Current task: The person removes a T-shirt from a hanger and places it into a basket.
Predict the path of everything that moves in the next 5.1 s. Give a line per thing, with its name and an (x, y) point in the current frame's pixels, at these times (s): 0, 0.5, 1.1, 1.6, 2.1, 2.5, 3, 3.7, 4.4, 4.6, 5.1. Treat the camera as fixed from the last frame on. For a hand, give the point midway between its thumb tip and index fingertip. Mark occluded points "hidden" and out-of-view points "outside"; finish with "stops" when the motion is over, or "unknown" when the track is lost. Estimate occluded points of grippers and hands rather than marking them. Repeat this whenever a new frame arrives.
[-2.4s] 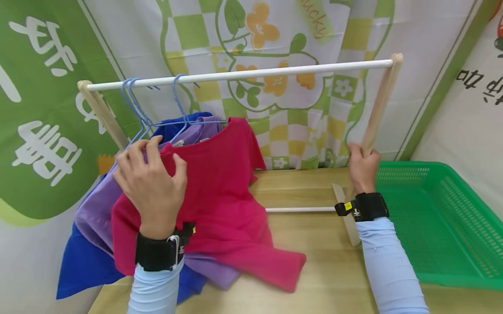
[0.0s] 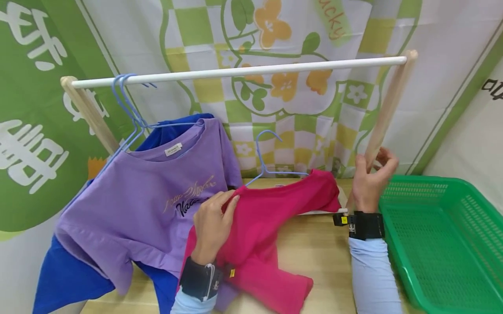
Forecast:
pink T-shirt: (255, 229) (260, 234) (254, 238) (251, 237) (247, 240) (256, 221) (262, 221) (268, 239) (264, 242) (262, 243) (260, 244)
light blue wire hanger: (266, 173) (285, 181) (300, 179) (314, 173) (314, 168) (294, 180) (308, 171) (332, 204) (369, 142) (350, 134) (316, 135)
left hand: (232, 192) (246, 201) (239, 204) (224, 208) (229, 221) (265, 251) (268, 255) (262, 221) (260, 220) (258, 219) (255, 216)
right hand: (356, 152) (272, 181) (288, 175) (303, 171) (303, 165) (284, 159) (297, 149) (309, 167) (338, 96) (327, 91) (302, 113)

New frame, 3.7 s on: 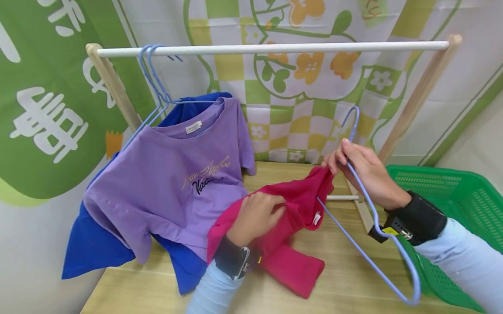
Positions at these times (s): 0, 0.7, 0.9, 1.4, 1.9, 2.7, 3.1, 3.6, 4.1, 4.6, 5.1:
pink T-shirt: (289, 222) (286, 225) (283, 225) (281, 227) (275, 227) (277, 241) (310, 248) (468, 207) outside (495, 256) (495, 256)
light blue wire hanger: (358, 192) (409, 131) (386, 122) (346, 122) (347, 118) stops
left hand: (278, 205) (276, 204) (274, 203) (271, 200) (261, 198) (266, 216) (304, 214) (442, 174) (495, 185) (335, 205) (239, 190)
right hand: (335, 155) (379, 82) (365, 76) (332, 98) unknown

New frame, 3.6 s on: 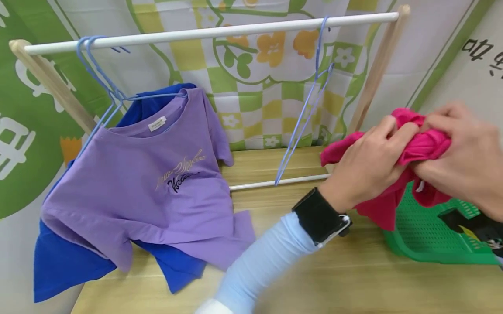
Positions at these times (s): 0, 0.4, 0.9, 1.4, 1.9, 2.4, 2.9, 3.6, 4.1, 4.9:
pink T-shirt: (405, 170) (468, 182) (433, 218) stops
purple T-shirt: (149, 188) (149, 188) (149, 188) (149, 188) (169, 184) (175, 181) (188, 177) (216, 206) (203, 208) (210, 206)
light blue wire hanger: (122, 101) (122, 101) (122, 101) (122, 101) (121, 100) (135, 97) (150, 90) (228, 162) (241, 169) (254, 162)
left hand: (400, 144) (447, 148) (310, 187) (212, 183) (96, 148) (101, 140) (117, 133) (201, 198) (225, 202) (239, 204)

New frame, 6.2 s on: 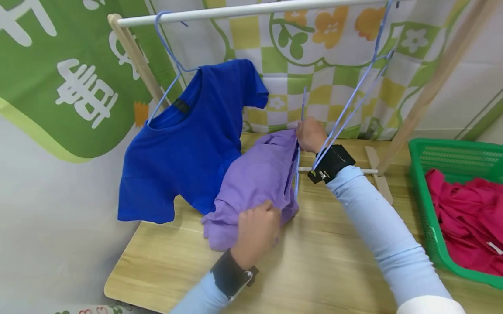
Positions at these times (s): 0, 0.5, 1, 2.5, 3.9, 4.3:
purple T-shirt: (251, 185) (264, 178) (265, 179) (267, 184) (288, 199) hidden
light blue wire hanger: (299, 148) (323, 202) (361, 241) (403, 89) stops
left hand: (265, 214) (259, 182) (257, 183) (249, 166) (289, 180) unknown
right hand: (292, 134) (301, 176) (346, 223) unknown

